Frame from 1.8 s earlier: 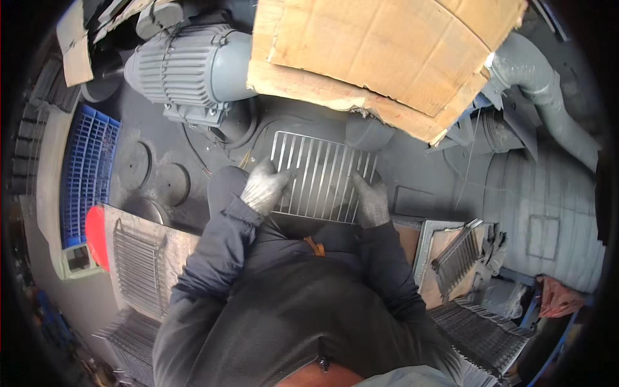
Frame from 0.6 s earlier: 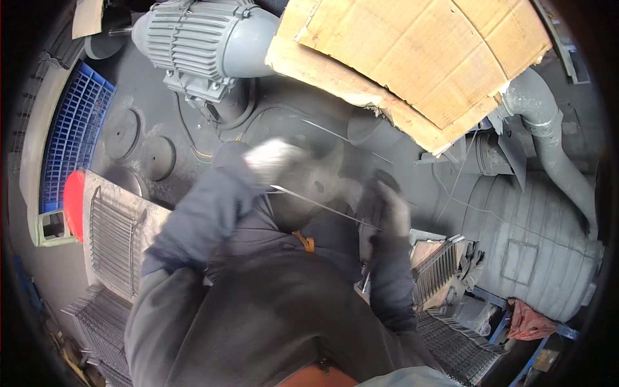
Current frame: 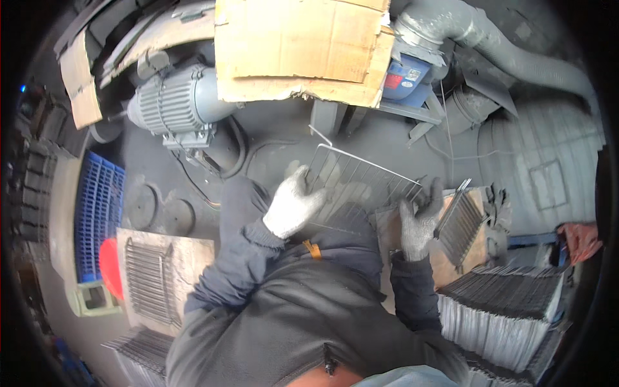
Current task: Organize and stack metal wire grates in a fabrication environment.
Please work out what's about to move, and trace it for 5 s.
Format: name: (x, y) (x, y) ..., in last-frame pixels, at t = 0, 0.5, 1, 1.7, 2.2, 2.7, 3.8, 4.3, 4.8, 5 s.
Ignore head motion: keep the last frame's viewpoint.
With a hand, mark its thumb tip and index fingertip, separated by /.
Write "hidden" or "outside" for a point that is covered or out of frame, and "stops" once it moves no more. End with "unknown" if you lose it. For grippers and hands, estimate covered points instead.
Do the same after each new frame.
metal wire grate: (363, 192) (341, 199) (345, 177) (352, 172) (367, 175) (338, 191) (304, 176) (295, 174) (316, 173) (299, 169)
left hand: (330, 191)/(320, 190) (306, 203)/(294, 198) (320, 175)/(313, 174) (335, 184)/(324, 179) (333, 181)/(315, 168) (314, 177)/(306, 174) (285, 162)/(282, 165) (273, 161)/(269, 167) (287, 158)/(292, 159) (268, 161)/(273, 160)
right hand: (404, 198)/(432, 181) (394, 191)/(439, 183) (372, 169)/(373, 168) (388, 162)/(400, 155) (384, 200)/(396, 186) (366, 182)/(365, 174) (338, 165)/(338, 161) (329, 162)/(331, 158) (359, 165)/(354, 157) (335, 160)/(332, 154)

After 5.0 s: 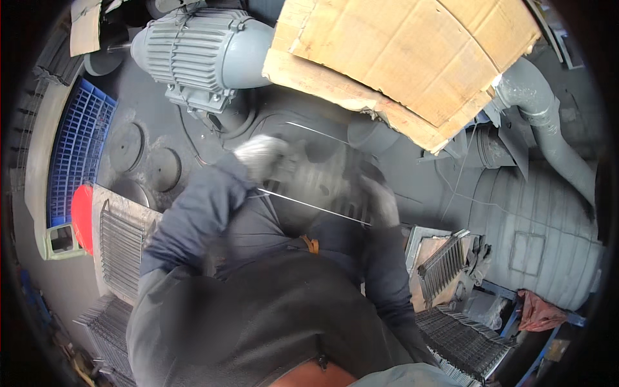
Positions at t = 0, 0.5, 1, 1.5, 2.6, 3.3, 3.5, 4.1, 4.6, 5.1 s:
metal wire grate: (322, 174) (321, 172) (312, 217) (327, 224) (353, 181) (367, 246) (366, 241) (360, 223) (370, 239) (453, 277)
left hand: (291, 153)/(296, 153) (285, 153)/(290, 157) (277, 205)/(276, 194) (288, 227)/(282, 216) (339, 212)/(335, 187) (350, 247)/(350, 229) (344, 228)/(351, 207) (322, 211)/(318, 207) (339, 221)/(336, 215) (338, 220)/(335, 213)
right hand: (364, 179)/(361, 167) (364, 172)/(358, 161) (351, 210)/(350, 191) (362, 226)/(366, 215) (371, 216)/(347, 201) (396, 230)/(420, 220) (388, 225)/(400, 220) (394, 225)/(392, 220) (408, 246)/(404, 236) (451, 278)/(459, 285)

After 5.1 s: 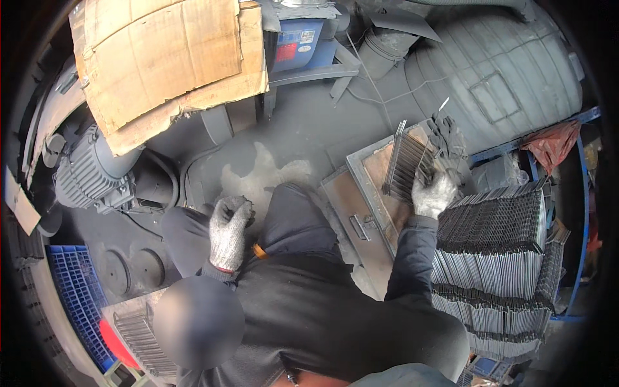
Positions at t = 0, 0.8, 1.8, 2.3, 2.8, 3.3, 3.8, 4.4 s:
metal wire grate: (418, 169) (409, 164) (404, 168) (406, 159) (403, 166) (409, 171) stops
metal wire grate: (142, 339) (142, 339) (142, 339) (143, 336) (153, 330) (135, 342) (127, 315) (214, 197)
left hand: (245, 206)/(243, 202) (240, 214)/(239, 214) (219, 232)/(217, 230) (120, 334)/(112, 338) (123, 343)/(123, 344) (109, 345)/(106, 344) (91, 308)/(83, 301) (217, 197)/(205, 159)
right hand: (420, 172)/(433, 172) (396, 192)/(413, 182) (411, 159)/(430, 152) (394, 154)/(412, 142) (401, 151)/(418, 144) (347, 175)/(359, 151) (349, 170)/(360, 149) (253, 187)/(250, 179)

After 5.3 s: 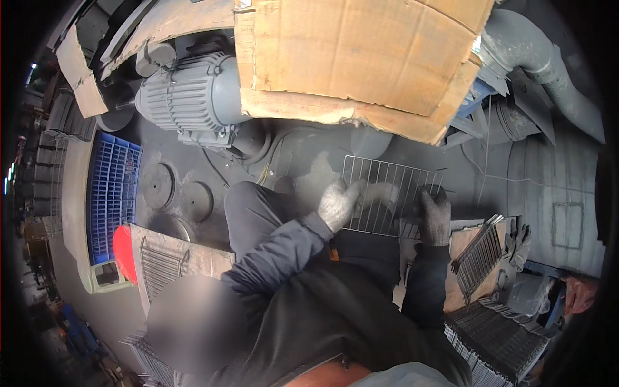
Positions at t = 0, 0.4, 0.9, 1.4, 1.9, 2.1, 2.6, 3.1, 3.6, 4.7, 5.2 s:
metal wire grate: (392, 197) (376, 193) (348, 195) (326, 183) (325, 186) (272, 210) (344, 274) (377, 222) (360, 231) (361, 195) (390, 205)
left hand: (357, 186)/(352, 188) (346, 182)/(341, 181) (333, 176)/(331, 177) (304, 167)/(310, 168) (296, 169)/(302, 174) (241, 191)/(244, 188) (330, 270)/(331, 256) (324, 224)/(328, 208) (334, 210)/(326, 208) (339, 184)/(336, 181) (359, 185)/(364, 181)
right hand: (418, 189)/(417, 184) (409, 187)/(407, 183) (396, 181)/(393, 170) (380, 180)/(379, 165) (374, 178)/(368, 168) (330, 201)/(328, 182) (350, 259)/(360, 236) (416, 225)/(419, 211) (399, 217)/(398, 203) (402, 188)/(399, 179) (432, 196)/(427, 186)

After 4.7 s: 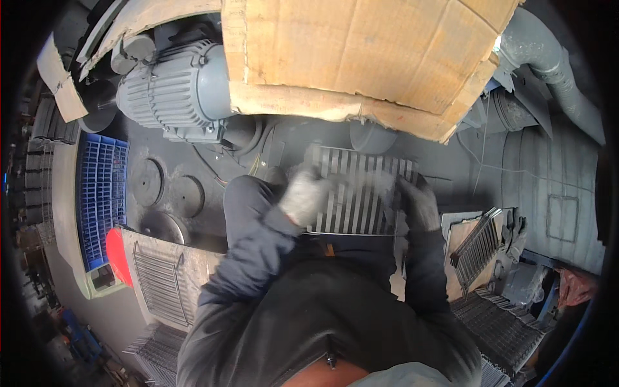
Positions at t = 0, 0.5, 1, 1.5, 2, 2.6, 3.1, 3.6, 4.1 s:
metal wire grate: (361, 192) (391, 202) (386, 206) (295, 217) (358, 241) (355, 240) (435, 203) (435, 235) (397, 258)
left hand: (337, 181)/(333, 176) (359, 182)/(364, 177) (353, 186)/(357, 186) (245, 199)/(249, 192) (312, 234)/(309, 222) (309, 234)/(303, 224) (350, 249)/(342, 207) (388, 244)/(385, 228) (376, 263)/(380, 251)
right hand: (402, 182)/(398, 173) (432, 191)/(426, 180) (429, 193)/(423, 180) (336, 190)/(327, 181) (391, 217)/(390, 208) (385, 224)/(393, 213) (461, 225)/(450, 204) (392, 243)/(381, 235) (408, 241)/(426, 217)

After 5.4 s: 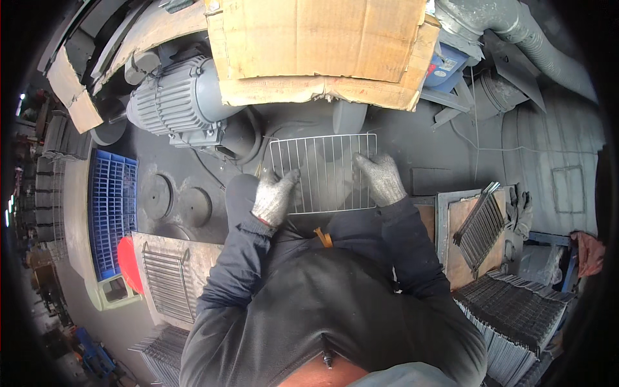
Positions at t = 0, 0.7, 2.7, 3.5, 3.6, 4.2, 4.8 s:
metal wire grate: (324, 173) (406, 191) (481, 229) stops
metal wire grate: (168, 283) (168, 283) (283, 221) (339, 174) (359, 174) (378, 171) (394, 173)
left hand: (295, 174)/(289, 170) (366, 194)/(363, 186) (260, 193)/(247, 174) (307, 158)/(304, 157) (330, 160)/(323, 156) (342, 157)/(334, 156) (342, 164)/(346, 158)
right hand: (355, 158)/(350, 161) (447, 196)/(447, 190) (321, 195)/(321, 181) (374, 161)/(373, 160) (398, 159)/(396, 158) (406, 156)/(407, 145) (420, 166)/(414, 155)

